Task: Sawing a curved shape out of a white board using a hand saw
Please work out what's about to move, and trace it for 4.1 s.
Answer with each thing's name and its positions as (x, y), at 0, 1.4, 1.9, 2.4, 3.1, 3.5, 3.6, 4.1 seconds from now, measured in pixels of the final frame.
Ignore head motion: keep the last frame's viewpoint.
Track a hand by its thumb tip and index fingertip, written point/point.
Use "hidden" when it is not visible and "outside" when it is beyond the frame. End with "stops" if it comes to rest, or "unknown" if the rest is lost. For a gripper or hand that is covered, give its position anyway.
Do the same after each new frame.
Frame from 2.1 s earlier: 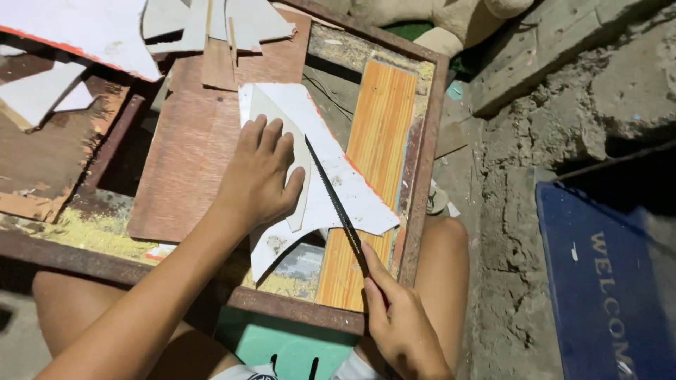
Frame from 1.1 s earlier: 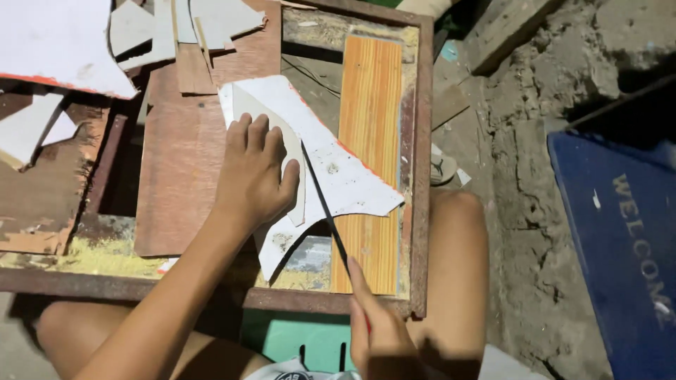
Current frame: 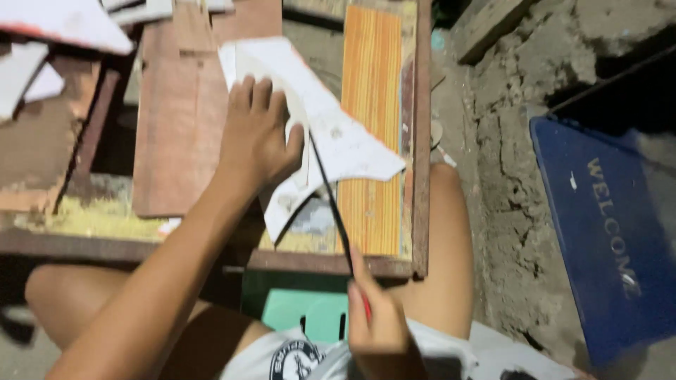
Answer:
hand saw with red handle: (341, 229) hidden hidden (454, 161) (449, 166) (445, 162) stops
curved off-white template piece: (287, 114) (277, 103) (282, 105) stops
left hand: (297, 128)/(277, 108) (305, 129)/(253, 58) (309, 128)/(259, 66) (319, 154)/(269, 65) (314, 193)/(275, 89) (318, 186)/(273, 87) stops

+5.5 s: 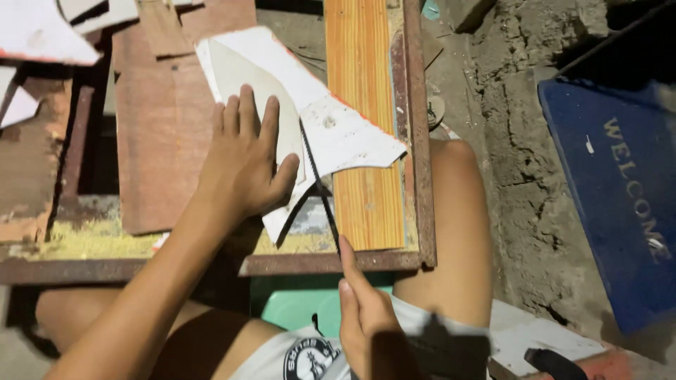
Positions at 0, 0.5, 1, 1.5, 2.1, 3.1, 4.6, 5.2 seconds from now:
hand saw with red handle: (332, 224) (329, 245) (333, 215) (341, 239) (338, 249) (320, 256) (398, 225) (368, 235)
curved off-white template piece: (269, 106) (273, 119) (268, 98) (274, 99) (267, 106) (266, 98) (263, 91) (267, 97)
left hand: (295, 156)/(272, 98) (300, 176)/(275, 112) (299, 155)/(273, 95) (305, 149)/(279, 90) (299, 154)/(272, 96) (299, 157)/(272, 96) (281, 156)/(281, 94) (292, 157)/(274, 94)
right hand: (347, 283)/(344, 238) (341, 261)/(341, 217) (353, 262)/(331, 252) (348, 286)/(347, 234) (355, 287)/(341, 282) (335, 287)/(333, 324) (414, 285)/(403, 309) (398, 297)/(383, 323)

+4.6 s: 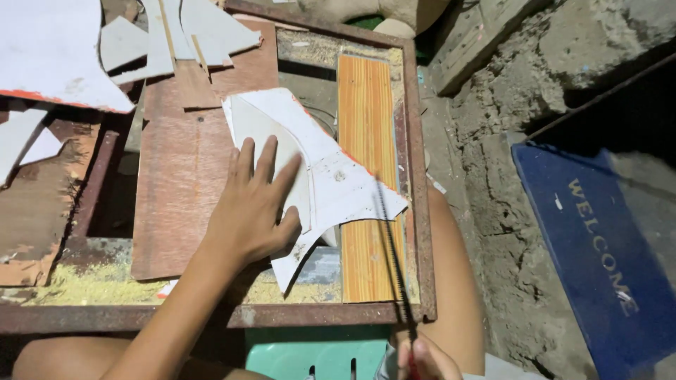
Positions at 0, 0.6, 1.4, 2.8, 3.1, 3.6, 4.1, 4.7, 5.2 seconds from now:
hand saw with red handle: (397, 280) (369, 289) (355, 301) (357, 304) (355, 305) (359, 320) (350, 324) (346, 336) (350, 327)
left hand: (292, 213)/(297, 156) (302, 213)/(290, 156) (307, 210)/(291, 154) (321, 229)/(286, 169) (324, 231)/(286, 169) (301, 223)/(291, 173) (299, 219)/(276, 200) (295, 218)/(282, 190) (296, 213)/(277, 187)
right hand: (415, 343)/(404, 368) (400, 356)/outside (381, 360)/outside (380, 360)/outside (378, 363)/outside outside outside outside (365, 376)/outside

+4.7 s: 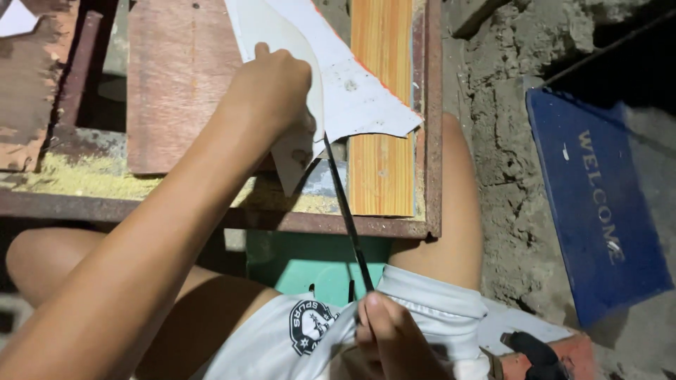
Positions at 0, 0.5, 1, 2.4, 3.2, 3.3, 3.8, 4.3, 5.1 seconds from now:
hand saw with red handle: (354, 239) (359, 230) (429, 148) (402, 125) (406, 116) (412, 115) (483, 72) (472, 90) (258, 225)
curved off-white template piece: (294, 53) (294, 44) (288, 49) (281, 43) (289, 52) (286, 53) (288, 53) (291, 39) (293, 65)
left hand: (302, 120)/(289, 90) (304, 117)/(284, 87) (309, 125)/(281, 81) (295, 115)/(290, 99) (289, 103)/(292, 89) (294, 109)/(297, 93) (311, 128)/(290, 84) (332, 108)/(314, 63) (203, 292)/(200, 313)
right hand: (364, 296)/(368, 329) (372, 275)/(369, 310) (479, 164)/(464, 142) (439, 118)/(414, 114) (451, 104)/(420, 98) (466, 93)/(431, 92) (508, 113)/(493, 90) (458, 170)/(421, 167) (269, 12)/outside

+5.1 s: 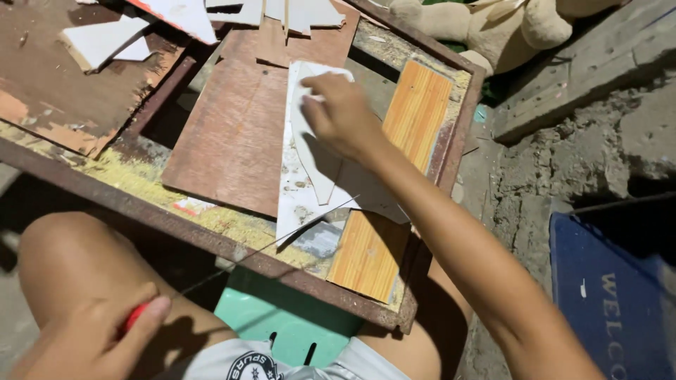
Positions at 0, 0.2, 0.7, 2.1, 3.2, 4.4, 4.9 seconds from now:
hand saw with red handle: (238, 262) (215, 259) (227, 228) (169, 208) (144, 149) (128, 150) (104, 146)
left hand: (163, 306)/(152, 325) (160, 281)/(144, 308) (174, 248)/(146, 255) (140, 220)/(129, 219) (75, 199)/(60, 243) (69, 193)/(57, 240) unknown
right hand: (309, 101)/(304, 85) (293, 113)/(289, 96) (293, 113)/(288, 92) (296, 117)/(292, 97) (298, 125)/(306, 87) (294, 127)/(296, 92) (297, 126)/(297, 91)

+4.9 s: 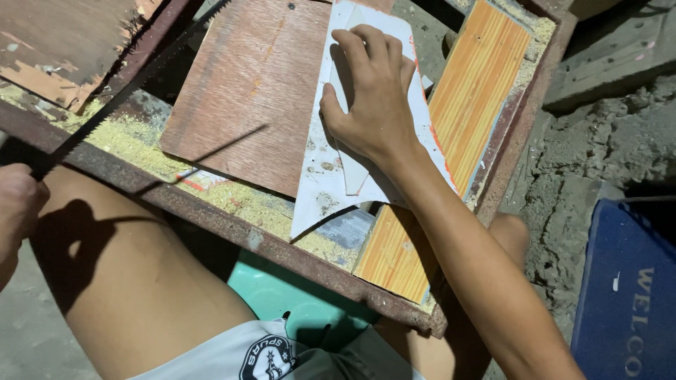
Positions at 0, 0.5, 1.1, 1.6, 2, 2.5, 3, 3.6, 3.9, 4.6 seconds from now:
hand saw with red handle: (81, 106) (43, 100) (305, 127) (281, 107) (290, 105) (295, 116) (291, 120) (289, 116) (295, 112) (281, 165)
white board with orange edge: (361, 129) (361, 129) (361, 129) (371, 142) stops
right hand: (329, 91)/(333, 41) (358, 67)/(384, 16) (404, 199)/(404, 158) (354, 77)/(356, 30) (356, 75)/(357, 26) (354, 73)/(357, 22) stops

